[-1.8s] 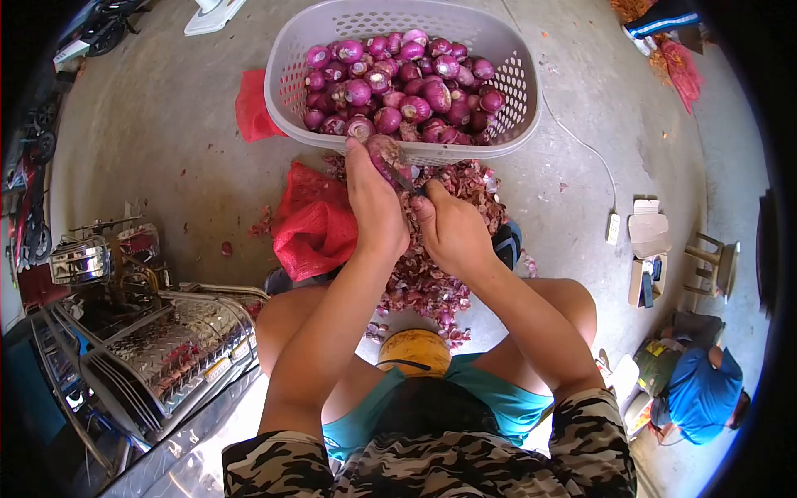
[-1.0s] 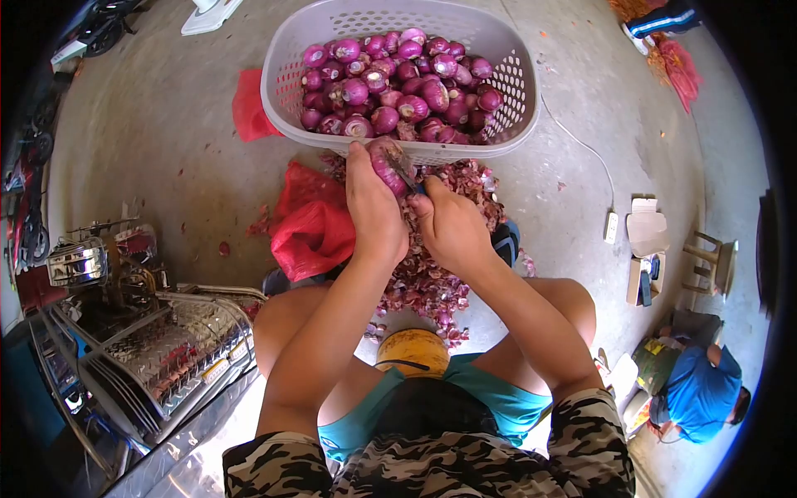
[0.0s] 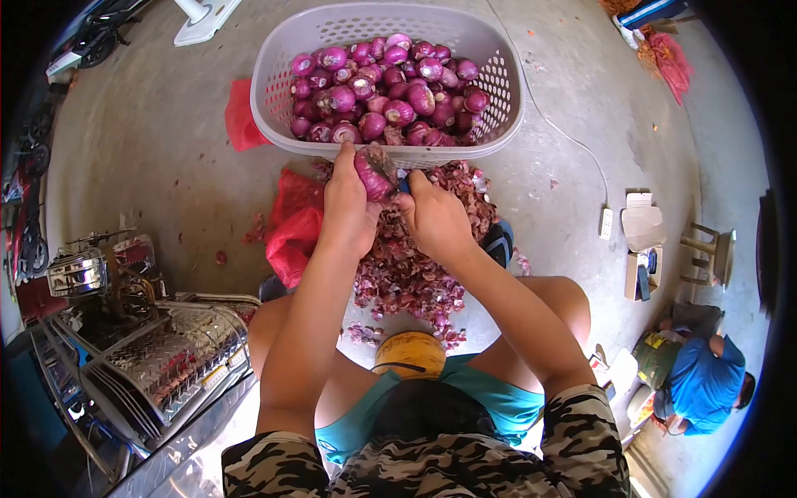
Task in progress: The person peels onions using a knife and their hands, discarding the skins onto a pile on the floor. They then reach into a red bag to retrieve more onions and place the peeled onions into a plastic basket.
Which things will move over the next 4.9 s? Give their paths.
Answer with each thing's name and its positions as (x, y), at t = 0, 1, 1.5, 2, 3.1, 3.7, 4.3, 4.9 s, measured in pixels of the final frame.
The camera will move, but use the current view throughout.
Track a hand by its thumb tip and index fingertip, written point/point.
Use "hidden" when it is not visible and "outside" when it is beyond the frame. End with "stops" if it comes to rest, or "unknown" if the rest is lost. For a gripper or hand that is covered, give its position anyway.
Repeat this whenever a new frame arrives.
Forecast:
large red onion: (375, 173) (371, 175) (353, 187) (357, 187) (380, 178) (360, 156) (366, 158) (377, 167)
blue-handled knife: (402, 183) (404, 178) (416, 178) (410, 186) (451, 148) (426, 160) stops
left hand: (348, 140)/(378, 144) (348, 134)/(380, 143) (331, 144)/(370, 156) (335, 143)/(372, 154) (339, 132)/(388, 143) (354, 147)/(367, 134) (334, 143)/(363, 131) (345, 146)/(380, 137)
right hand: (399, 197)/(415, 185) (393, 194)/(416, 184) (407, 195)/(424, 183) (403, 202)/(418, 186) (420, 168)/(430, 157) (418, 176)/(439, 156) (417, 181)/(421, 156) (421, 173)/(406, 140)

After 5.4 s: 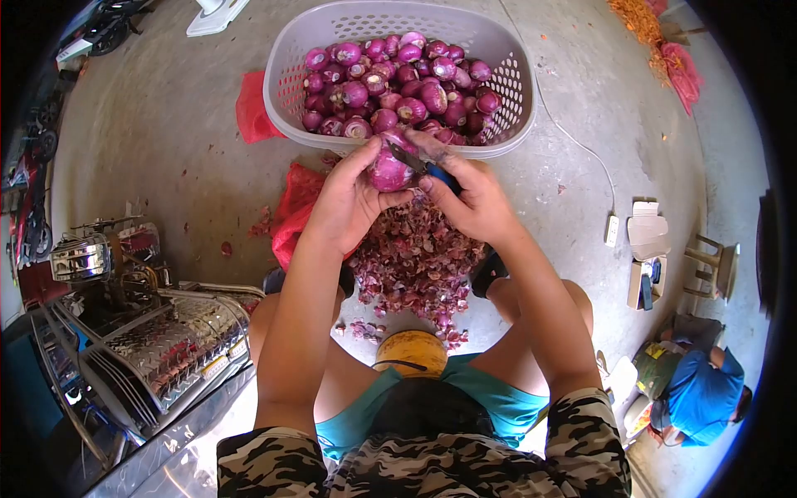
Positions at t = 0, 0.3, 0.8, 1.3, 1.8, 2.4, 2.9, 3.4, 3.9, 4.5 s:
large red onion: (391, 162) (395, 162) (394, 157) (388, 150) (397, 144) (390, 149) (399, 161) (389, 151) (381, 154) (400, 167)
blue-handled knife: (430, 168) (439, 153) (431, 162) (428, 149) (438, 136) (454, 147) (447, 144) (444, 156) (435, 164) (459, 139)
left hand: (367, 139)/(396, 136) (373, 142)/(398, 141) (384, 154)/(388, 126) (392, 158)/(381, 123) (396, 156)/(387, 119) (405, 162)/(392, 123) (420, 172)/(411, 152) (374, 139)/(386, 132) (358, 137)/(376, 133) (411, 173)/(408, 150)
right hand: (428, 180)/(416, 138) (430, 162)/(423, 127) (426, 170)/(429, 122) (424, 166)/(418, 135) (434, 154)/(429, 129) (424, 156)/(430, 123) (426, 159)/(443, 137) (455, 167)/(459, 166) (442, 178)/(452, 174) (431, 152)/(435, 146)

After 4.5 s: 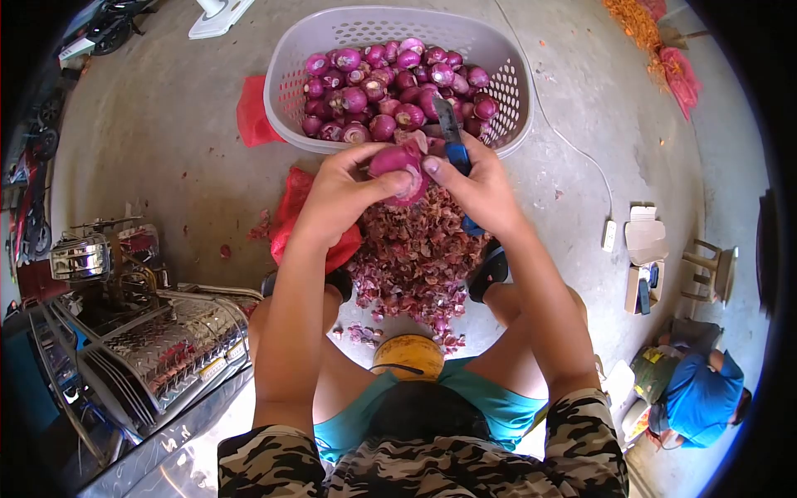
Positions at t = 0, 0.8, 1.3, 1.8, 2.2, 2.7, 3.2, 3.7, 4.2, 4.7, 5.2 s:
large red onion: (397, 173) (399, 172) (387, 155) (406, 175) (408, 175) (415, 174) (378, 144) (381, 146) (381, 160) (409, 175) (409, 172)
blue-handled knife: (455, 146) (496, 134) (465, 151) (451, 158) (464, 156) (459, 158) (432, 180) (430, 176) (452, 161) (461, 151) (460, 158)
left hand: (408, 178)/(405, 156) (401, 177)/(399, 143) (380, 151)/(381, 131) (408, 172)/(406, 155) (401, 159)/(408, 152) (400, 163)/(409, 152) (375, 142)/(368, 128) (354, 138)/(371, 133) (356, 149)/(377, 133) (396, 157)/(411, 151) (399, 157)/(410, 148)
right hand: (427, 159)/(432, 152) (472, 135)/(468, 131) (455, 168)/(456, 144) (428, 197)/(439, 149) (431, 190)/(440, 161) (438, 172)/(452, 157) (435, 192)/(444, 177) (432, 192)/(441, 177) (436, 170)/(440, 156) (439, 168)/(431, 157) (436, 167)/(441, 148)

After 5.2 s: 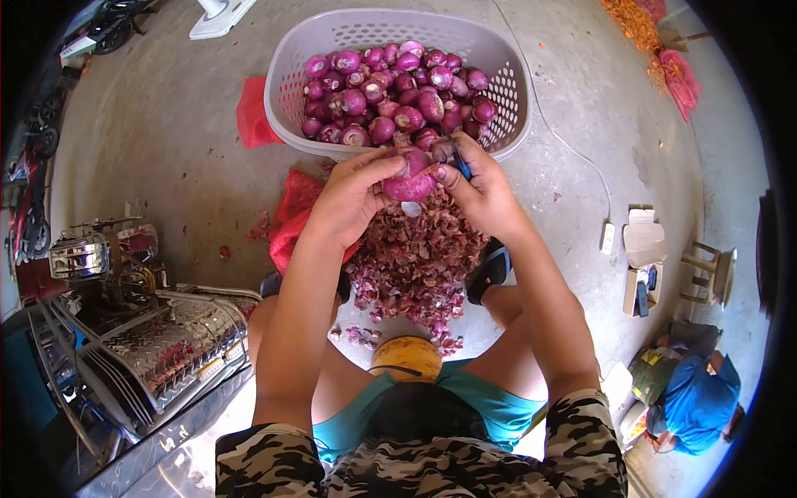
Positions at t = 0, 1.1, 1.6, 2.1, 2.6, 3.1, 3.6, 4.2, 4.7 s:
large red onion: (407, 174) (398, 159) (394, 157) (404, 167) (397, 161) (379, 148) (399, 157) stops
blue-handled knife: (458, 161) (453, 159) (454, 162) (448, 163) (449, 172) (451, 168) (447, 165) stops
left hand: (397, 159)/(409, 150) (404, 159)/(390, 138) (395, 152)/(388, 136) (409, 159)/(404, 150) (387, 145)/(397, 143) (363, 137)/(372, 133) (400, 152)/(392, 137) (412, 156)/(393, 151) (394, 147)/(398, 144)
right hand: (435, 169)/(440, 151) (432, 166)/(441, 152) (439, 177)/(452, 155) (436, 173)/(445, 153) (438, 183)/(442, 157) (443, 184)/(452, 167) (425, 173)/(440, 158) (429, 182)/(442, 168) (431, 177)/(443, 157)

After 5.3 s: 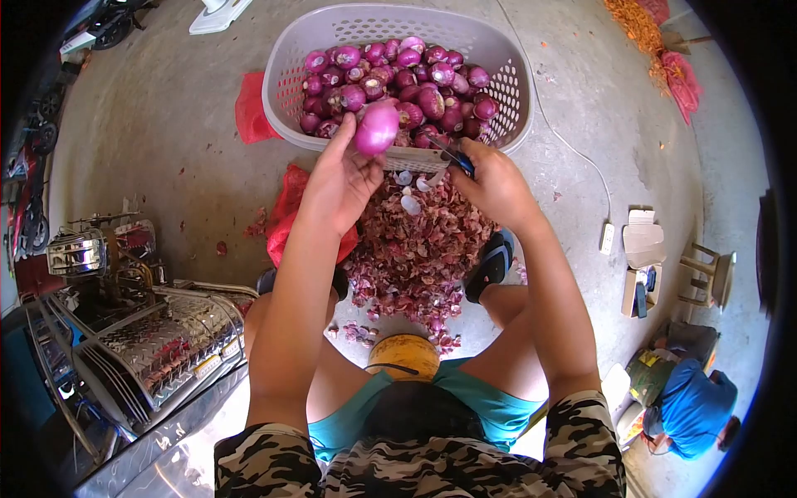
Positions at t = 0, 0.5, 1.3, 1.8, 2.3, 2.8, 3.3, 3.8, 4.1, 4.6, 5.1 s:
large red onion: (376, 128) (420, 65) stops
blue-handled knife: (457, 158) (449, 168) (449, 169) (448, 171) (446, 173) (443, 178) (434, 173) (431, 173) (434, 175) (435, 179) (433, 171)
left hand: (346, 118)/(371, 123) (385, 163)/(388, 153) (399, 213)/(401, 197) (390, 210)/(392, 173) (391, 229)/(389, 176) (292, 225)/(301, 222) (303, 229)/(298, 233) (295, 214)/(291, 219) (294, 213)/(290, 217) (289, 218)/(285, 221) (252, 242)/(266, 229)
right hand: (455, 170)/(464, 156) (449, 181)/(452, 164) (450, 182)/(455, 166) (448, 184)/(453, 169) (446, 186)/(451, 169) (446, 192)/(452, 177) (434, 186)/(442, 171) (434, 186)/(439, 170) (435, 189)/(441, 173) (436, 193)/(445, 178) (430, 182)/(441, 159)

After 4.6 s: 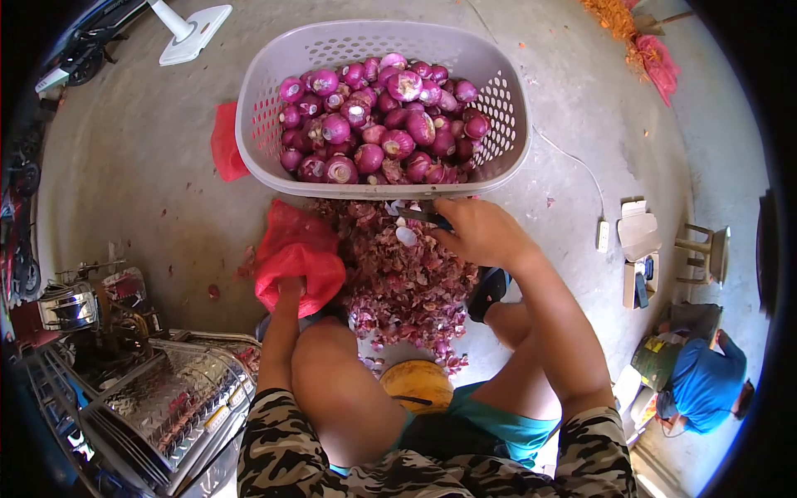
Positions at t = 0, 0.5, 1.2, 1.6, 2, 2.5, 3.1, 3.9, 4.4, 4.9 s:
blue-handled knife: (436, 219) (435, 214) (456, 203) (451, 204) (436, 203) (459, 211) (466, 203) (422, 216) (452, 218) (446, 186)
small red onion: hidden (255, 307) (415, 209) (411, 209) (418, 197) (398, 178) (428, 196) (409, 187) (400, 173) (382, 177)
left hand: (280, 258)/(276, 261) (246, 302)/(259, 284) (388, 185)/(415, 176) (389, 187)/(420, 170) (402, 186)/(421, 168) (368, 173)/(373, 168) (394, 187)/(424, 180) (377, 185)/(408, 178) (406, 191)/(378, 147) (410, 200)/(379, 148)
right hand: (439, 234)/(447, 216) (433, 227)/(442, 198) (428, 226)/(425, 216) (421, 225)/(426, 210) (434, 220)/(434, 225) (441, 229)/(457, 201) (439, 227)/(456, 200) (428, 236)/(431, 217) (447, 242)/(444, 206) (456, 206)/(455, 185)

